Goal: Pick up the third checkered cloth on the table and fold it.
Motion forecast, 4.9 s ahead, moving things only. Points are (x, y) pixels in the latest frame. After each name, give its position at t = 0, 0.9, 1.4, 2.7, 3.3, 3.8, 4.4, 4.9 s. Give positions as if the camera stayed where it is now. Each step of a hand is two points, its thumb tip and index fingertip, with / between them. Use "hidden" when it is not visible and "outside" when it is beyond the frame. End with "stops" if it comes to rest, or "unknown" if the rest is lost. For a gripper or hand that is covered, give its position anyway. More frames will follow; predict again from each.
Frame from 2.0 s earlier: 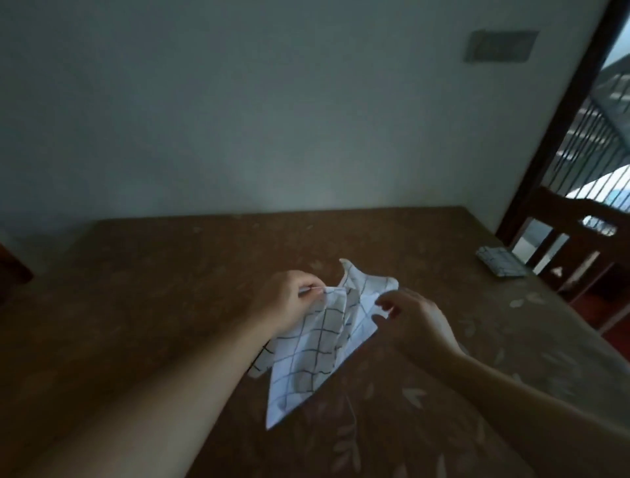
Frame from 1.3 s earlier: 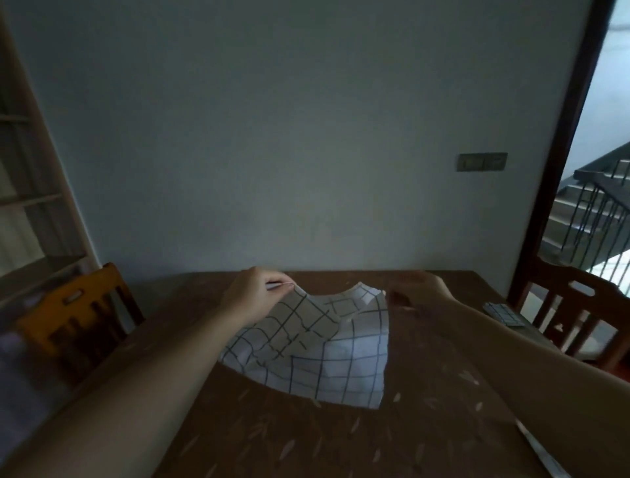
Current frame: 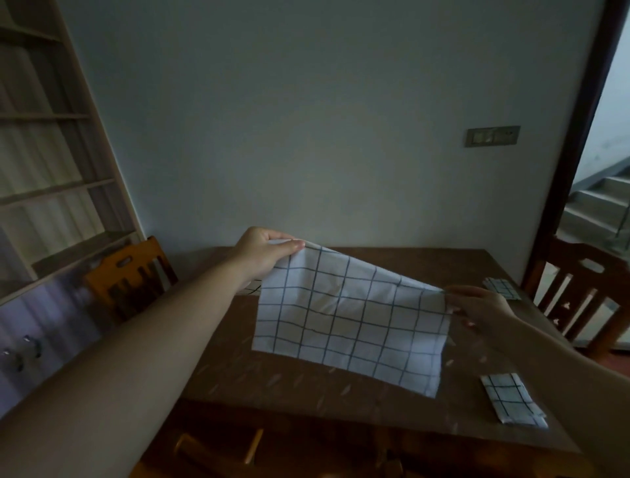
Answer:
white checkered cloth: (349, 315) (342, 344) (354, 317) (376, 301) (377, 284) (377, 311) (358, 329) (370, 309)
left hand: (305, 241)/(300, 241) (326, 250)/(323, 253) (323, 253)/(308, 252) (313, 212)/(317, 228) (320, 205)/(327, 216) (331, 264)/(332, 267) (317, 284)/(316, 277) (312, 263)/(303, 232)
right hand: (446, 302)/(445, 294) (346, 255)/(366, 267) (397, 226)/(422, 249) (452, 195)/(454, 230) (450, 190)/(443, 233) (434, 256)/(433, 279) (428, 282)/(432, 257) (438, 265)/(444, 242)

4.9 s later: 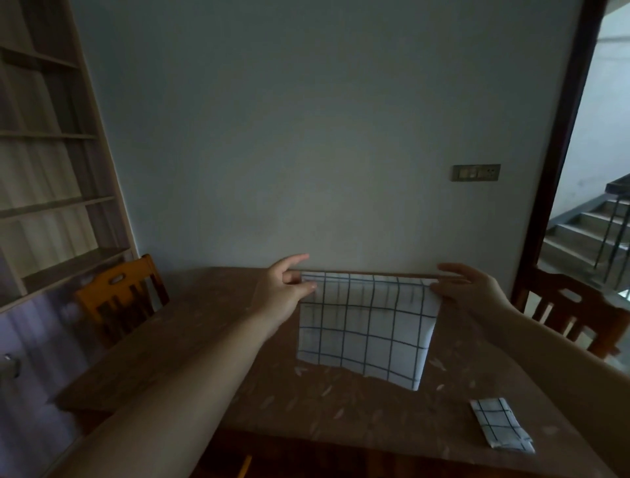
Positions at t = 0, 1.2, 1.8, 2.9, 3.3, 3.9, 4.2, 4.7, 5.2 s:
white checkered cloth: (367, 328) (363, 344) (369, 324) (383, 304) (385, 304) (381, 300) (349, 312) (361, 329) (393, 325)
left hand: (315, 283)/(307, 254) (358, 279)/(351, 284) (345, 268)/(347, 272) (343, 250)/(337, 249) (337, 241)/(338, 229) (329, 234)/(331, 231) (356, 231)/(360, 236) (342, 263)/(332, 282) (348, 285)/(339, 300)
right hand: (428, 288)/(434, 268) (385, 281)/(389, 284) (397, 271)/(403, 269) (430, 248)/(428, 247) (440, 241)/(433, 228) (439, 244)/(430, 239) (384, 267)/(384, 246) (373, 243)/(394, 262) (412, 211)/(420, 244)

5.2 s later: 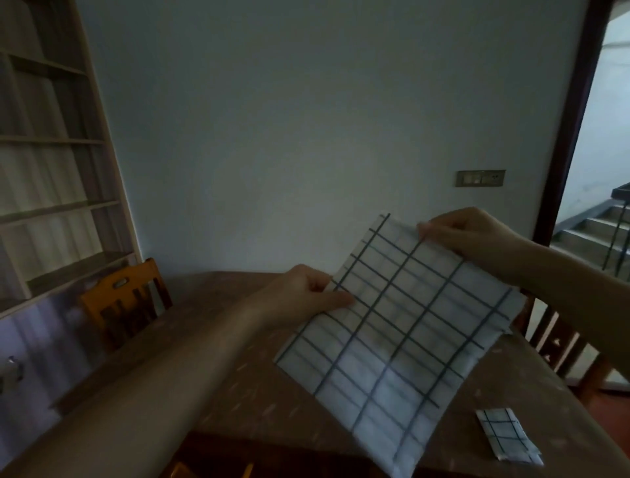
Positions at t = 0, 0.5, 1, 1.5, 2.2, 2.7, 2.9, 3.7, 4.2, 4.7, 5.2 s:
white checkered cloth: (399, 335) (360, 285) (382, 297) (388, 301) (392, 341) (394, 342) (388, 348) (371, 274) (384, 301) (389, 321) (398, 313)
left hand: (353, 294)/(343, 308) (317, 275)/(321, 286) (315, 287)/(328, 285) (341, 280)/(346, 281) (351, 278)/(353, 272) (379, 257)/(362, 280) (382, 258)/(347, 280) (337, 254)/(351, 248) (363, 290)/(367, 302) (352, 279)/(373, 278) (371, 294)/(381, 299)
right hand: (419, 220)/(426, 253) (393, 309)/(382, 299) (403, 290)/(399, 287) (442, 282)/(418, 279) (395, 253)/(427, 285) (406, 257)/(420, 295) (399, 272)/(412, 305) (407, 263)/(431, 305) (412, 298)/(404, 312) (422, 299)/(426, 314) (438, 304)/(421, 271)

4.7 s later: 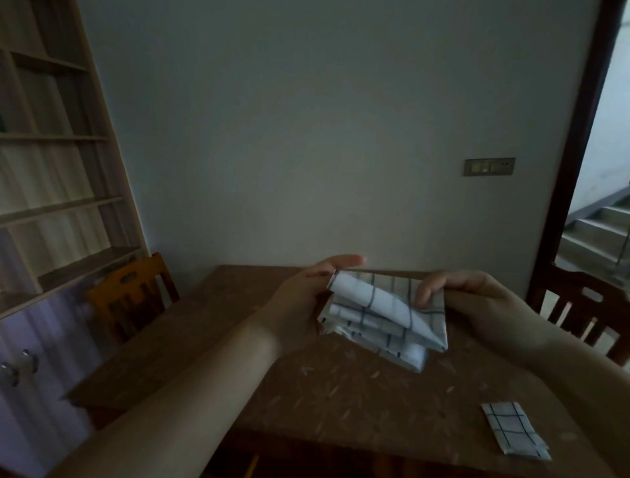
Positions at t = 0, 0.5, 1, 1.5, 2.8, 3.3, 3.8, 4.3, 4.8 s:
white checkered cloth: (384, 315) (394, 306) (418, 322) (405, 290) (417, 328) (410, 314) (386, 314) (282, 355) (268, 374)
left hand: (347, 272)/(367, 270) (367, 287)/(377, 292) (382, 295)/(397, 295) (364, 278)/(374, 292) (404, 294)/(405, 303) (391, 330)/(391, 320) (361, 332)/(364, 321) (271, 372)/(277, 364) (253, 382)/(256, 383)
right hand: (420, 292)/(423, 308) (435, 298)/(418, 263) (415, 280)/(419, 314) (435, 321)/(411, 298) (428, 284)/(421, 311) (433, 290)/(430, 311) (409, 347)/(401, 347) (288, 368)/(288, 356) (274, 384)/(278, 377)

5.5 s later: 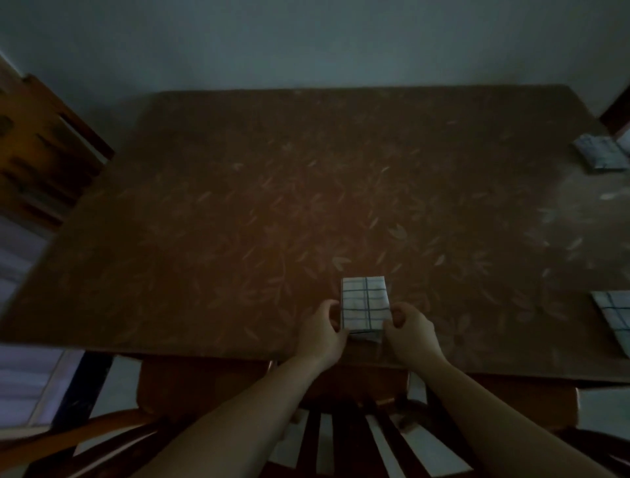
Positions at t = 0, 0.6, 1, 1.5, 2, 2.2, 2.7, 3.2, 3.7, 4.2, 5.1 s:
white checkered cloth: (365, 306) (353, 305) (353, 309) (352, 306) (361, 315) (359, 315) (365, 316) stops
left hand: (351, 323)/(339, 300) (332, 322)/(320, 295) (316, 320)/(305, 294) (332, 321)/(326, 314) (342, 334)/(338, 329) (338, 332)/(334, 327) (375, 339)/(369, 305) outside/(608, 377) outside (624, 339)/(612, 346) (605, 337)/(588, 338)
right hand: (386, 317)/(384, 310) (372, 317)/(381, 314) (422, 341)/(433, 324) (374, 323)/(372, 330) (384, 331)/(383, 340) (382, 331)/(381, 342) (549, 393)/(563, 348) outside outside outside outside

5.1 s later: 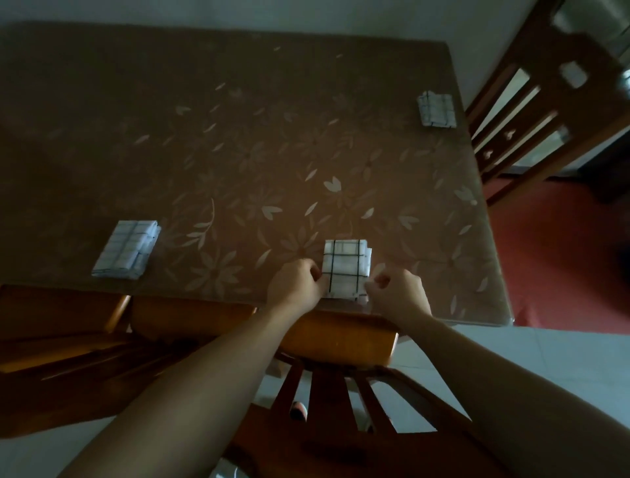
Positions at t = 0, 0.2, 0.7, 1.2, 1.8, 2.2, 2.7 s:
left hand: (328, 275)/(320, 278) (347, 247)/(339, 227) (565, 240)/(528, 203) (579, 151)/(542, 130) (531, 108)/(500, 107) (473, 128)/(441, 123) (444, 124)/(436, 134)
right hand: (374, 283)/(372, 293) (442, 258)/(441, 233) outside outside (576, 54)/(557, 49) (492, 87)/(475, 82) (435, 100)/(447, 98)

